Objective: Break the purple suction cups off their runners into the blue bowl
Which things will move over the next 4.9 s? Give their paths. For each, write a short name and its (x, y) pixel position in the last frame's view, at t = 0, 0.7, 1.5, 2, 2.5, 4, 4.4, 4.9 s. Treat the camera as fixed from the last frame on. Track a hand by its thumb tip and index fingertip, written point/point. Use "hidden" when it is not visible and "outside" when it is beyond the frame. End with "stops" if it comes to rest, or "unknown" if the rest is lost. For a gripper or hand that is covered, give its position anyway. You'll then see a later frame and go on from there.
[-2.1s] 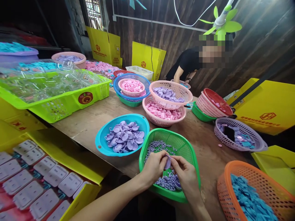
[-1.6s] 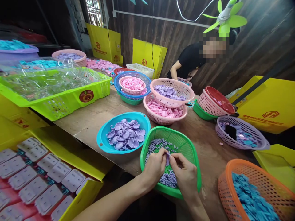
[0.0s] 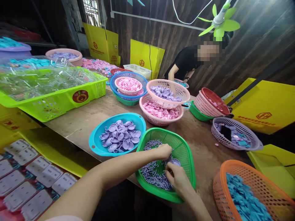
purple suction cup: hidden (164, 159) (161, 161) (159, 160) (121, 125) hidden hidden hidden
left hand: (167, 157)/(169, 155) (160, 153)/(163, 158) (160, 159)/(165, 162) (158, 161)/(158, 163) (127, 130)/(127, 121) (149, 152)/(153, 154) (147, 152)/(152, 153) (149, 154)/(153, 149)
right hand: (168, 170)/(167, 174) (169, 162)/(167, 161) (165, 162)/(163, 161) (160, 163)/(157, 165) (173, 163)/(171, 160) (159, 165)/(155, 162) (160, 154)/(159, 158) (153, 154)/(150, 154)

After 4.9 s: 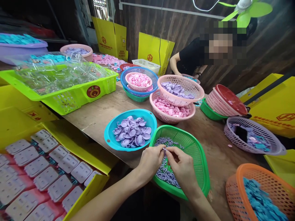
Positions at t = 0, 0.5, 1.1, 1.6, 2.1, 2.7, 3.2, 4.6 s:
purple suction cup: hidden hidden hidden hidden hidden (183, 153) (181, 158) (171, 154)
left hand: (163, 151)/(167, 146) (163, 150)/(166, 147) (160, 148)/(162, 146) (171, 142)/(172, 136) (184, 157)/(187, 158) (182, 149)/(184, 153) (178, 156)/(182, 161) (170, 151)/(169, 154)
right hand: (168, 152)/(165, 151) (167, 151)/(164, 152) (165, 148)/(162, 151) (177, 178)/(173, 177) (179, 170)/(175, 173) (194, 160)/(191, 158) (185, 157)/(184, 156) (176, 152)/(174, 153)

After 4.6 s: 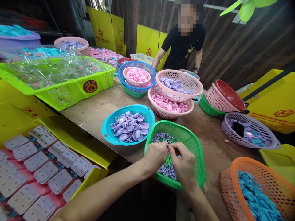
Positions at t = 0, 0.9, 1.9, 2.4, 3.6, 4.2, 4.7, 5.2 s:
purple suction cup: hidden hidden (173, 164) (170, 167) (166, 160) (159, 148) (167, 158) (171, 157)
left hand: (166, 145)/(166, 148) (185, 149)/(185, 148) (173, 162)/(178, 162) (171, 164)/(176, 152) (166, 155)/(170, 149) (160, 145)/(161, 147) (167, 153)/(171, 152) (168, 153)/(171, 154)
right hand: (173, 146)/(170, 147) (180, 166)/(176, 166) (182, 160)/(177, 150) (179, 158)/(177, 151) (179, 161)/(173, 155) (170, 163)/(165, 166) (179, 154)/(174, 151) (179, 155)/(172, 150)

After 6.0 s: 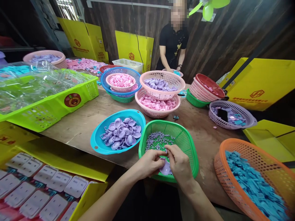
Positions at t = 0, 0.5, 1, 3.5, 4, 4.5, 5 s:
orange basket of blue plastic parts: (256, 179) (256, 179) (256, 179) (256, 176) (226, 146) (211, 129) (200, 116)
purple suction cup: (165, 167) (166, 156) (164, 155) hidden hidden hidden hidden
left hand: (164, 160)/(169, 157) (163, 152)/(167, 152) (162, 152)/(165, 152) (155, 146)/(157, 139) (152, 164)/(158, 154) (155, 157)/(158, 159) (155, 163)/(157, 158)
right hand: (169, 151)/(164, 147) (171, 152)/(169, 154) (168, 153)/(167, 157) (271, 167)/(270, 159) (249, 164)/(251, 164) unknown

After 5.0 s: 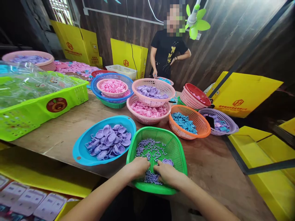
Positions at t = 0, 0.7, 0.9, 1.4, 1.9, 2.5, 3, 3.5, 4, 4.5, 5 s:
purple suction cup: hidden hidden (163, 151) (151, 157) (149, 160) (151, 160) (150, 161) (146, 161) (146, 161) (138, 153) hidden
left hand: (145, 173)/(148, 168) (167, 162)/(168, 162) (162, 156)/(164, 155) (154, 160)/(156, 155) (154, 159)/(155, 161) (154, 158)/(151, 163) (154, 161)/(152, 166) (146, 161)/(149, 163) (146, 161)/(148, 165) (134, 152)/(137, 151) (142, 149)/(145, 138)
right hand: (160, 176)/(156, 172) (163, 170)/(161, 175) (165, 164)/(161, 167) (165, 155)/(163, 156) (157, 155)/(155, 157) (155, 159)/(153, 157) (156, 159)/(154, 156) (150, 163)/(147, 162) (149, 163)/(145, 163) (156, 156)/(153, 154) (169, 150)/(166, 152)

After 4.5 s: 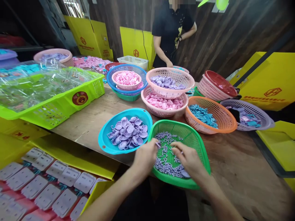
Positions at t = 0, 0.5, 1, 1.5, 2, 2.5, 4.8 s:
purple suction cup: hidden hidden (161, 145) (162, 148) (172, 154) (173, 159) hidden
left hand: (154, 144)/(156, 143) (162, 141)/(164, 131) (161, 141)/(162, 141) (163, 146)/(166, 147) (177, 152)/(176, 155) (174, 155)/(176, 161) (179, 145)/(181, 146)
right hand: (176, 149)/(173, 147) (187, 144)/(185, 145) (172, 163)/(169, 161) (175, 152)/(172, 151) (178, 152)/(174, 151) (176, 153)/(171, 153) (171, 155)/(170, 160)

